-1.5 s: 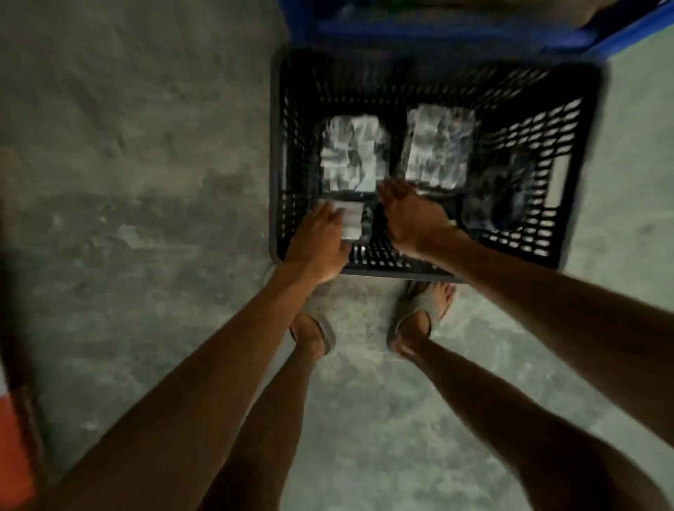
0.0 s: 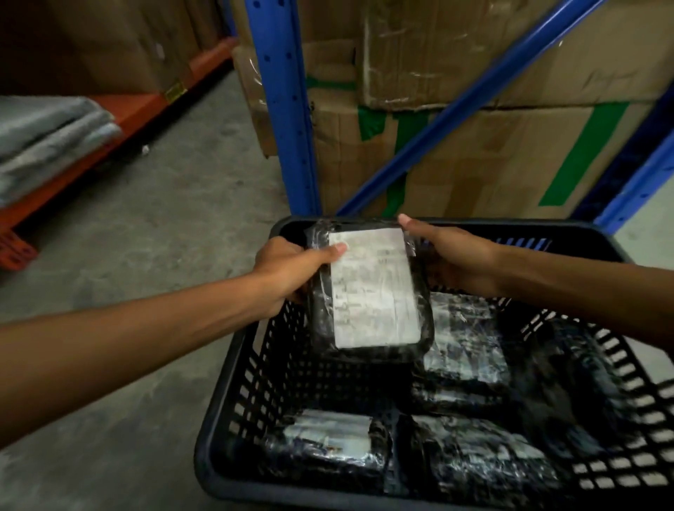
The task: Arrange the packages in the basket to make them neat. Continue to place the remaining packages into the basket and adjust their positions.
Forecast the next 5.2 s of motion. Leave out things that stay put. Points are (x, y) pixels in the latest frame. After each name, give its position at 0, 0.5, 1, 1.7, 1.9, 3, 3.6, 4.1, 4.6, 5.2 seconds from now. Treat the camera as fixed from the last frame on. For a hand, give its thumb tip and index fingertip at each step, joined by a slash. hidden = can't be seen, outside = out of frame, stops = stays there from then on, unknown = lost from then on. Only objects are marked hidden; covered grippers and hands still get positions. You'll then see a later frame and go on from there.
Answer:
black wrapped package with white label: (371, 291) (342, 347) (345, 351) (353, 382) (353, 382) (353, 382) (353, 382) (353, 382) hidden hidden
black wrapped package with white label: (329, 445) (329, 445) (329, 445) (338, 429) (351, 376) (345, 342) (344, 389) stops
large black package with barcode label: (463, 337) (463, 337) (463, 337) (463, 337) (463, 337) (463, 337) (452, 330) (431, 287) (340, 324) (336, 320)
left hand: (350, 244)/(321, 263) (327, 313)/(313, 306) (326, 365)/(320, 365) (284, 441)/(291, 428) (305, 352)/(318, 359) (373, 336)/(360, 312) (432, 371)/(445, 313) (396, 208)/(408, 238) (331, 298)/(323, 289) (441, 394)/(441, 349)
right hand: (394, 225)/(384, 245) (360, 326)/(373, 324) (381, 353)/(372, 302) (380, 453)/(362, 406) (409, 367)/(394, 342) (408, 296)/(413, 306) (474, 376)/(460, 319) (476, 221)/(446, 242) (356, 308)/(370, 296) (495, 398)/(468, 341)

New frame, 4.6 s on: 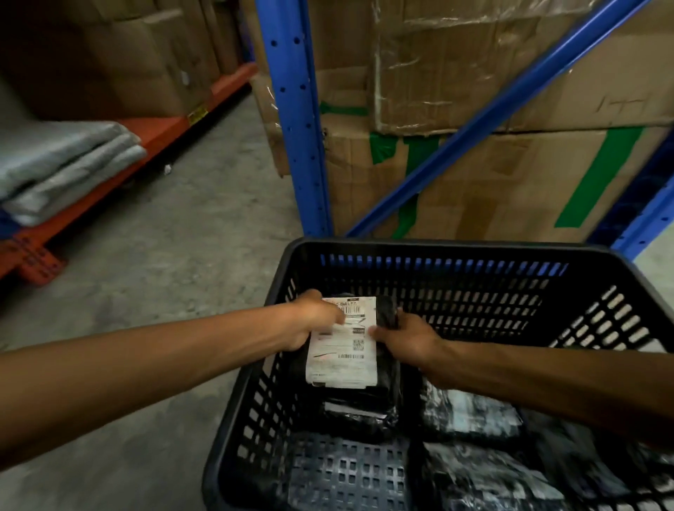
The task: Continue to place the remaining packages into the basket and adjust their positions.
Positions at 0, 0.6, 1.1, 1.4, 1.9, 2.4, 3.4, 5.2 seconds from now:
small black package with white label: (470, 413) (470, 413) (467, 368) (500, 335) (486, 361) (459, 376) (473, 425) (473, 425)
shiny black package with white label: (490, 477) (490, 477) (490, 477) (490, 477) (490, 477) (490, 477) (496, 455) (508, 383)
black package with barcode label: (595, 453) (595, 453) (595, 453) (595, 453) (595, 453) (595, 453) (595, 453) (597, 423)
left hand: (341, 320)/(334, 310) (453, 422)/(454, 374) (425, 401)/(439, 349) (479, 323)/(450, 320) (454, 353)/(440, 339) (437, 382)/(413, 354) (451, 481)/(456, 466) (639, 486)/(602, 474)
right hand: (366, 330)/(381, 318) (511, 429)/(482, 366) (489, 416)/(471, 350) (525, 334)/(503, 316) (484, 363)/(480, 355) (466, 385)/(487, 362) (564, 465)/(533, 442) (620, 451)/(571, 429)

